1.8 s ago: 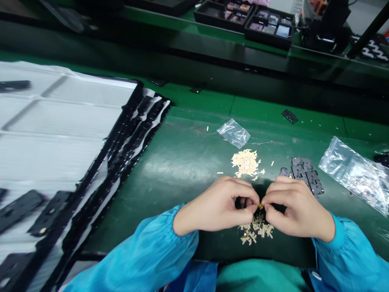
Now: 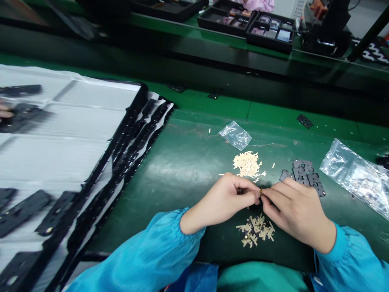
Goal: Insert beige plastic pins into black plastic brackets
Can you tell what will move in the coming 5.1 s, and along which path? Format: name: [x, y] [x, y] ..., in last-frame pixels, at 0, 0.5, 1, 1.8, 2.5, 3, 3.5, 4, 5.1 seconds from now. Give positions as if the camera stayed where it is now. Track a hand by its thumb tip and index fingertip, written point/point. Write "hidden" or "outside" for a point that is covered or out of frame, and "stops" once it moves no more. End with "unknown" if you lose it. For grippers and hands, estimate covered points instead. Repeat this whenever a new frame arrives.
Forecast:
black plastic bracket: [214, 96] [214, 96] [214, 96] [214, 96] [230, 94] [268, 143] [259, 172] [252, 169] [254, 175]
small beige and black pin: [261, 193] [262, 198] [260, 195] [272, 188] [275, 183] [289, 154] [268, 159] [264, 182] [262, 190]
left hand: [257, 198]/[261, 205] [257, 204]/[260, 213] [259, 199]/[270, 176] [270, 194]/[275, 198] [244, 105]/[239, 104] [253, 137]/[260, 139] [259, 181]/[260, 184] [255, 179]/[258, 171] [255, 185]/[260, 184]
right hand: [264, 198]/[265, 200] [270, 186]/[272, 195] [268, 203]/[266, 202] [277, 191]/[276, 189] [280, 183]/[280, 190] [293, 166]/[288, 159] [270, 178]/[272, 162] [266, 181]/[267, 188] [262, 188]/[271, 197]

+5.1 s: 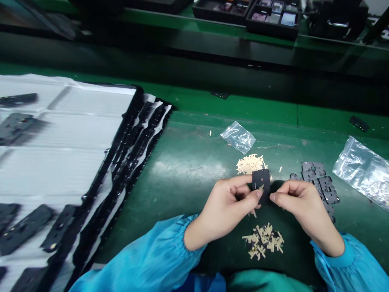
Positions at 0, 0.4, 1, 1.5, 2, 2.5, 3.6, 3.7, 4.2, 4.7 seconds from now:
black plastic bracket: [261, 186] [262, 187] [261, 187] [261, 187] [262, 188] [262, 185] [278, 186] [279, 187] [327, 119] [327, 119]
left hand: [262, 193]/[268, 191] [263, 196]/[269, 193] [262, 196]/[269, 188] [263, 196]/[268, 186] [264, 197]/[269, 189] [264, 193]/[269, 184] [268, 189]/[265, 183] [268, 191]/[264, 184] [265, 205]/[266, 200] [266, 239]/[260, 233]
right hand: [270, 196]/[280, 205] [268, 199]/[277, 207] [270, 201]/[273, 206] [269, 201]/[274, 205] [270, 203]/[273, 206] [267, 198]/[273, 202] [270, 197]/[266, 209] [265, 202]/[264, 207] [284, 155]/[287, 155] [275, 226]/[277, 229]

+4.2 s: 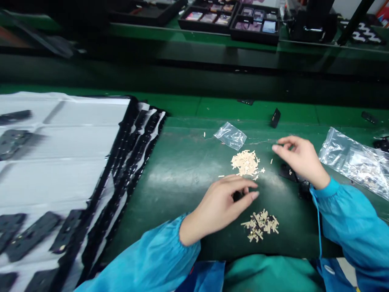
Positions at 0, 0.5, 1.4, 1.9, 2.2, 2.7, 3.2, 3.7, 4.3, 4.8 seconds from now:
small beige and black pin: hidden hidden [270, 213] [269, 211] [273, 205] [270, 208] [265, 197] [259, 179] [257, 188] [256, 183]
left hand: [258, 193]/[259, 188] [262, 225]/[256, 220] [273, 222]/[270, 221] [267, 208]/[263, 221] [266, 223]/[259, 234] [269, 206]/[268, 215] [261, 194]/[263, 204] [255, 186]/[258, 194] [254, 190]/[255, 199] [253, 185]/[257, 193]
right hand: [273, 148]/[276, 148] [270, 213]/[272, 215] [270, 218]/[274, 218] [269, 218]/[273, 220] [275, 209]/[278, 214] [275, 213]/[275, 215] [266, 195]/[271, 198] [265, 184]/[265, 187] [259, 184]/[267, 194] [258, 185]/[261, 190]

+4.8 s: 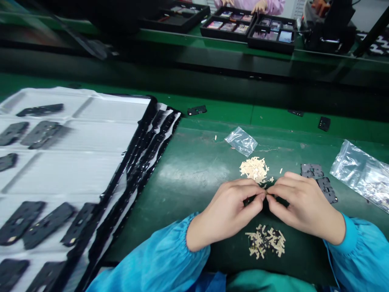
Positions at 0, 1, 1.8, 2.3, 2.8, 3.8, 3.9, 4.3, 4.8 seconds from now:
black plastic bracket: [197, 110] [197, 110] [197, 110] [197, 110] [197, 110] [227, 114] [231, 112] [234, 113] [273, 141]
small beige and black pin: [266, 193] [264, 191] [265, 202] [266, 207] [264, 207] [278, 196] [280, 196] [285, 189] [304, 146]
left hand: [262, 195]/[266, 204] [261, 195]/[261, 199] [259, 206]/[261, 213] [256, 211]/[259, 219] [260, 209]/[260, 213] [229, 118]/[226, 110] [229, 118]/[227, 110] [231, 118]/[231, 110] [251, 147]/[259, 137]
right hand: [268, 196]/[270, 201] [270, 196]/[259, 190] [270, 203]/[266, 209] [272, 185]/[273, 195] [272, 207]/[268, 208] [283, 193]/[284, 200] [284, 191]/[286, 198] [287, 189]/[290, 193] [292, 180]/[302, 155]

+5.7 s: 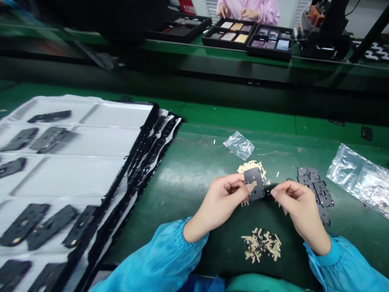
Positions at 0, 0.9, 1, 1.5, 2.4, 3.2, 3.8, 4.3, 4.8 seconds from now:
black plastic bracket: [254, 184] [253, 185] [253, 185] [253, 185] [256, 186] [261, 187] [268, 188] stops
small beige and black pin: [269, 191] [265, 201] [264, 202] [266, 203] [265, 205] hidden hidden hidden hidden
left hand: [257, 188]/[252, 193] [255, 192]/[249, 205] [255, 192]/[248, 206] [255, 194]/[250, 207] [256, 195]/[253, 205] [257, 195]/[257, 198] [262, 194]/[255, 202] [261, 192]/[259, 193] [263, 187]/[260, 193]
right hand: [272, 192]/[273, 195] [266, 201]/[273, 208] [266, 201]/[272, 208] [265, 203]/[270, 208] [265, 204]/[271, 208] [261, 207]/[265, 213] [265, 208]/[269, 214] [267, 199]/[270, 214] [264, 197]/[263, 208]

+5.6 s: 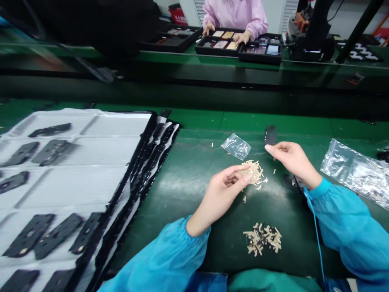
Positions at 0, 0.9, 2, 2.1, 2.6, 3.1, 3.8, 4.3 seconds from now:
black plastic bracket: [271, 137] [278, 125] stops
small beige and black pin: hidden hidden [270, 211] [266, 206] [270, 200] [269, 211] [265, 200] [261, 191]
left hand: [252, 178]/[251, 170] [266, 236]/[269, 236] [266, 211]/[268, 219] [265, 208]/[266, 214] [265, 212]/[263, 220] [268, 210]/[269, 213] [260, 204]/[265, 209] [258, 198]/[262, 206]
right hand: [267, 152]/[274, 161] [281, 232]/[279, 229] [267, 211]/[273, 207] [265, 212]/[271, 208] [269, 200]/[273, 206] [267, 215]/[272, 217] [274, 217]/[272, 213] [268, 195]/[268, 197]

